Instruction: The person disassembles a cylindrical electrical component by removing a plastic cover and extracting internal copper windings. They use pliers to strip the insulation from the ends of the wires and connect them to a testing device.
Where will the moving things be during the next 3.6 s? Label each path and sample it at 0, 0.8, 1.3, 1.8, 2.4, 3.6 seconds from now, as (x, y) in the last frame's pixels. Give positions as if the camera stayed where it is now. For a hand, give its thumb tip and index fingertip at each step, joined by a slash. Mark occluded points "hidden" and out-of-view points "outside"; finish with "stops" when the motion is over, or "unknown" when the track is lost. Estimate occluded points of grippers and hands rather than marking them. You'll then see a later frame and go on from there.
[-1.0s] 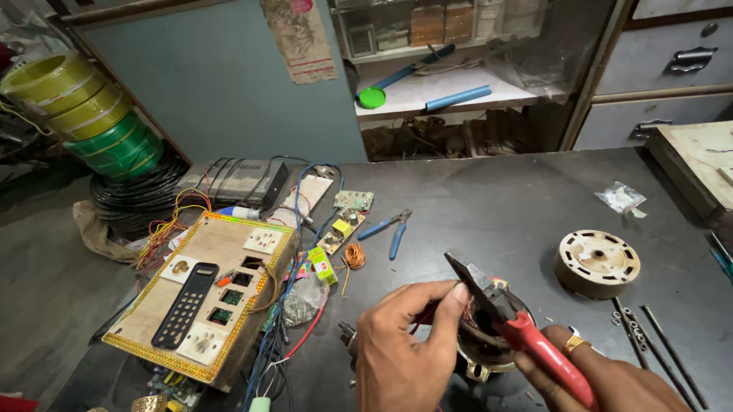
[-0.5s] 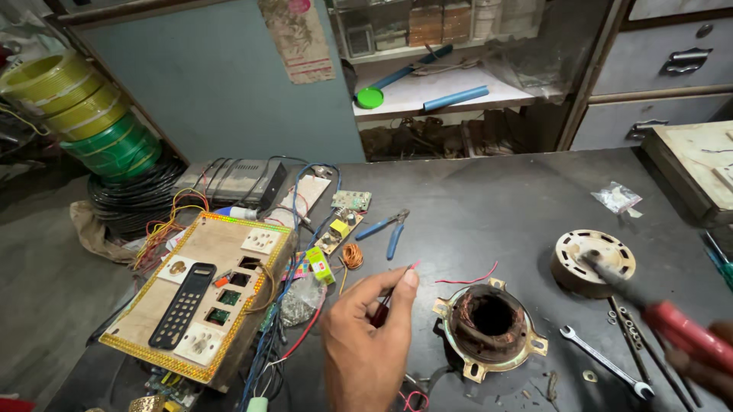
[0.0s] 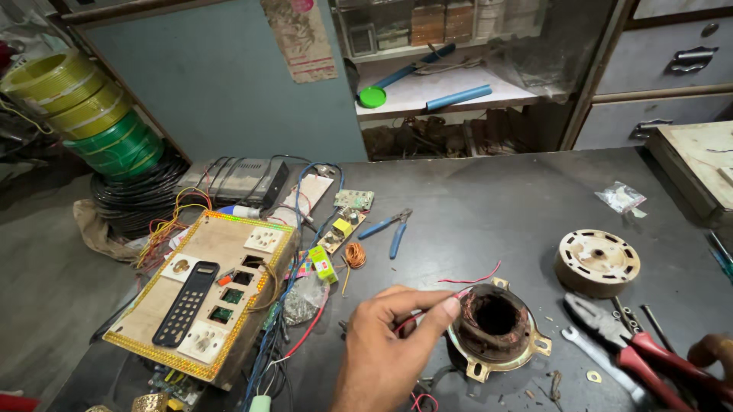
red and black lead wires: (412, 319) (455, 344) (466, 349) (465, 345) (461, 348) (455, 342)
left hand: (451, 307)/(451, 295) (495, 353)/(498, 337) (509, 351)/(510, 346) (507, 352)/(506, 346) (503, 351)/(502, 349) (491, 333)/(492, 339)
right hand: (636, 367)/(639, 349) (529, 359)/(527, 342) (543, 350)/(534, 335) (542, 339)/(539, 337) (544, 348)/(537, 339) (534, 361)/(531, 347)

